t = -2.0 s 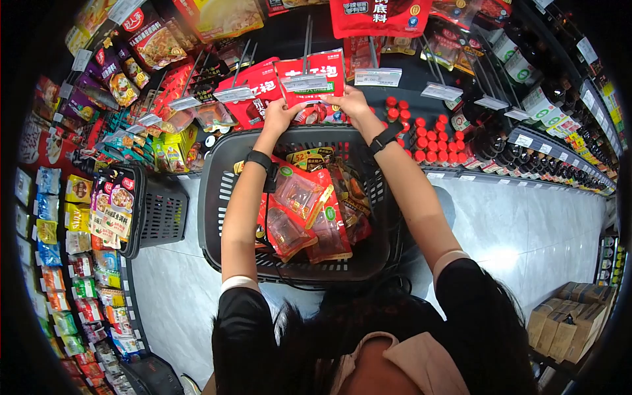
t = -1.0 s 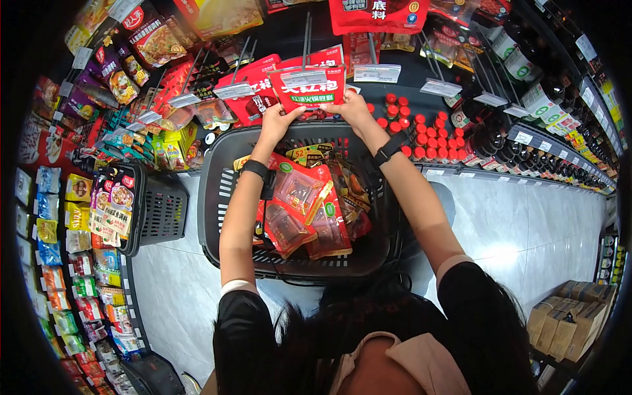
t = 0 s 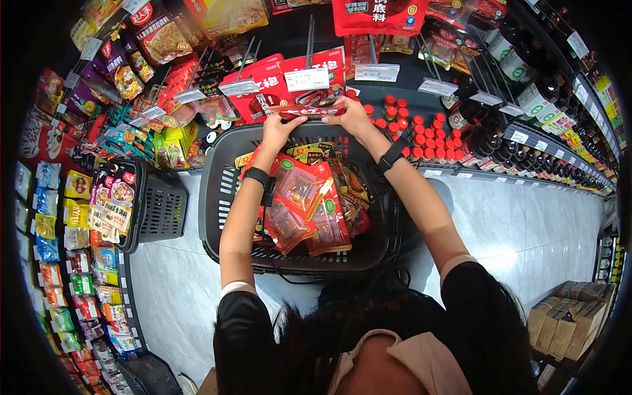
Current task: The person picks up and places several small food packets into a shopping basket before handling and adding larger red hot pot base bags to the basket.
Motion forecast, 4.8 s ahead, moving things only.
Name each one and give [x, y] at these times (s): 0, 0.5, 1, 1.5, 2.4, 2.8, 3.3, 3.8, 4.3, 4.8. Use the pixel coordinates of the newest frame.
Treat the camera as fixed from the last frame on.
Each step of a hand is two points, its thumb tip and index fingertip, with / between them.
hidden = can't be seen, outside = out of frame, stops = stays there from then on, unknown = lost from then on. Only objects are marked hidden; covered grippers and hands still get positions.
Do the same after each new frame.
red hot pot base bag with green label: [308, 113] [312, 131] [320, 160] [318, 173] [300, 187] stops
left hand: [303, 120]/[300, 115] [294, 134]/[298, 122] [299, 162]/[300, 148] [305, 177]/[307, 171] [291, 192]/[287, 185] [290, 188]/[285, 189] [289, 188]/[284, 191] [289, 189]/[285, 185] [275, 163]/[263, 165] [241, 111]/[227, 104]
right hand: [325, 121]/[329, 107] [330, 131]/[336, 122] [339, 164]/[344, 149] [335, 173]/[335, 153] [308, 186]/[310, 181] [305, 185]/[314, 183] [304, 185]/[314, 183] [305, 186]/[316, 183] [306, 170]/[324, 162] [290, 114]/[295, 103]

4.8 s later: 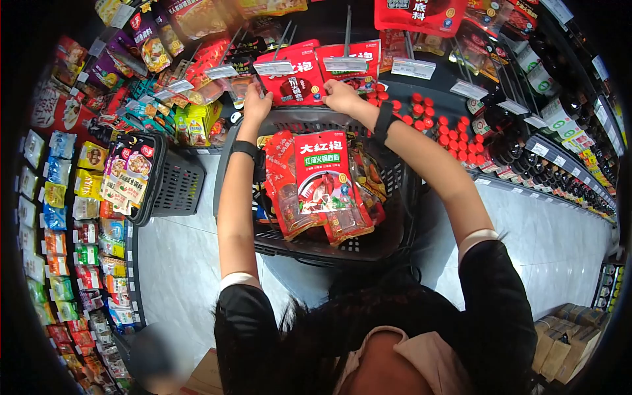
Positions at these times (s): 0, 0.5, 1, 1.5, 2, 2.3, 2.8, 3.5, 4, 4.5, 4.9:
red hot pot base bag with dark circle: [292, 76] [292, 75] [293, 75] [292, 77] [294, 79] [290, 80] [286, 89] [288, 106] [277, 120] [308, 136] [352, 166]
left hand: [272, 93]/[258, 84] [275, 91]/[261, 82] [283, 91]/[261, 81] [285, 93]/[262, 80] [285, 88]/[263, 79] [284, 87]/[267, 80] [284, 94]/[274, 89] [276, 111]/[270, 106] [265, 125]/[257, 113] [283, 112]/[280, 102] [334, 143]/[328, 146]
right hand: [323, 100]/[327, 90] [319, 91]/[326, 71] [318, 85]/[321, 69] [313, 85]/[315, 78] [304, 82]/[304, 74] [300, 82]/[302, 75] [301, 93]/[305, 87] [303, 111]/[296, 100] [301, 121]/[300, 112] [315, 102]/[313, 100] [352, 140]/[355, 138]

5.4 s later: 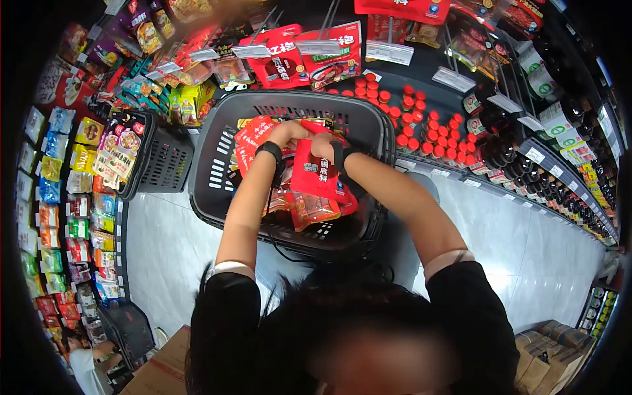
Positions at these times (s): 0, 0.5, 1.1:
left hand: [316, 138]/[307, 139] [309, 142]/[304, 141] [303, 135]/[297, 142]

